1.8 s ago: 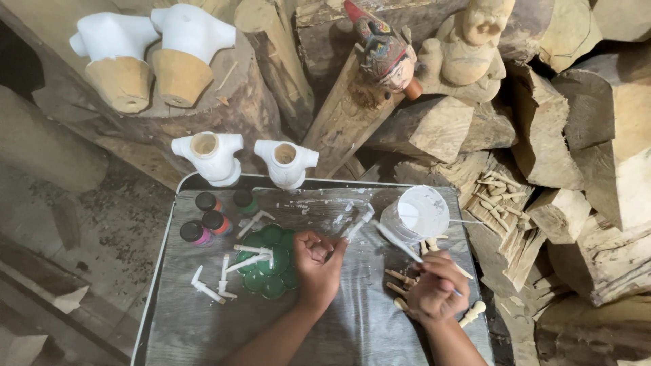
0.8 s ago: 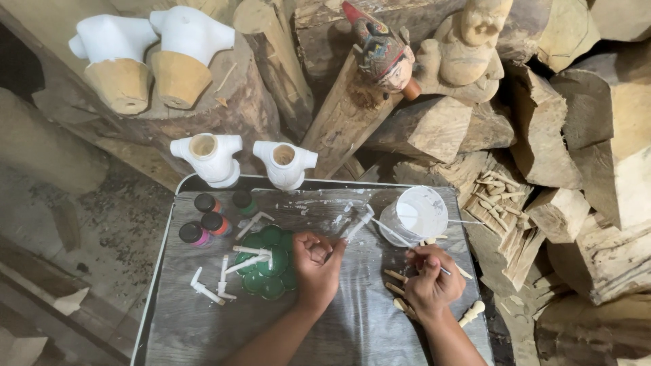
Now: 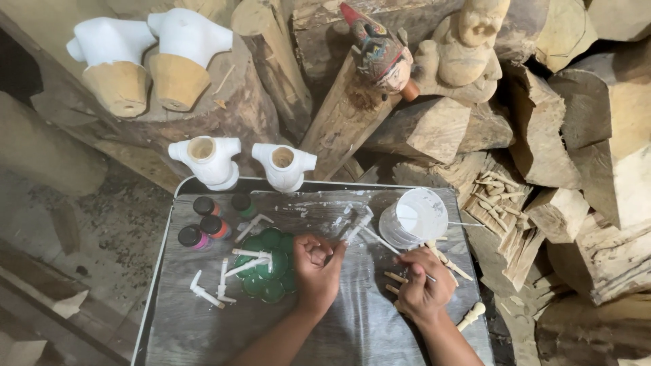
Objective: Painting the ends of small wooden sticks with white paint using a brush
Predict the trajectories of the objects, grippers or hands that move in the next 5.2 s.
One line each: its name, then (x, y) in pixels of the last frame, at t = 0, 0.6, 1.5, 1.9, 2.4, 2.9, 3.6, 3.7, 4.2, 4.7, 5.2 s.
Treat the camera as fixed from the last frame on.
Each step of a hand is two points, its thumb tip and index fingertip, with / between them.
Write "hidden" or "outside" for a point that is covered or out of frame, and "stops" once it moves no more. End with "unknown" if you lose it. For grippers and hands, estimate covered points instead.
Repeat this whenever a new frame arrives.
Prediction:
right hand: (417, 268)/(405, 261) (412, 273)/(396, 266) (417, 262)/(402, 258) (415, 265)/(404, 259) (416, 260)/(405, 257) (412, 265)/(398, 261) (426, 263)/(410, 253) (434, 267)/(417, 258) (418, 262)/(405, 251) (419, 260)/(404, 253) (424, 267)/(411, 257)

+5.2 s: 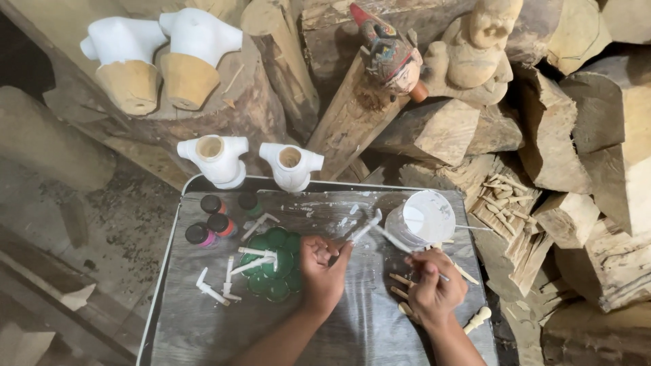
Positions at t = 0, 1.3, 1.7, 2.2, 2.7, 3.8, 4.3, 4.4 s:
thin paintbrush with blue and white handle: (411, 253) (460, 268) (442, 215) (437, 216) stops
small L-shaped wooden stick painted white: (366, 227) (366, 228) (368, 227) (368, 227) (365, 226) (350, 237) (268, 264) (263, 266)
left hand: (350, 248)/(327, 246) (350, 248)/(328, 246) (351, 247)/(329, 246) (352, 245)/(330, 246) (350, 245)/(330, 246) (328, 249)/(310, 246) (247, 266)/(225, 259) (244, 271)/(224, 264)
right hand: (430, 270)/(417, 261) (462, 283)/(453, 265) (446, 239)/(444, 225) (423, 240)/(440, 227) (383, 307)/(372, 297) (367, 270)/(368, 296) stops

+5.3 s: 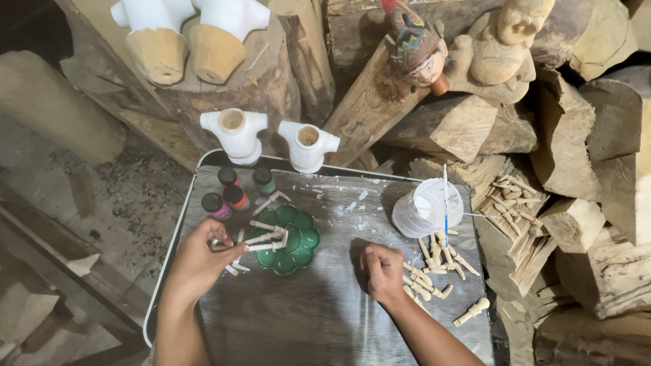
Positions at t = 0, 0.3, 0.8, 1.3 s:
left hand: (245, 247)/(227, 242) (245, 247)/(229, 240) (243, 245)/(231, 243) (322, 260)/(314, 245)

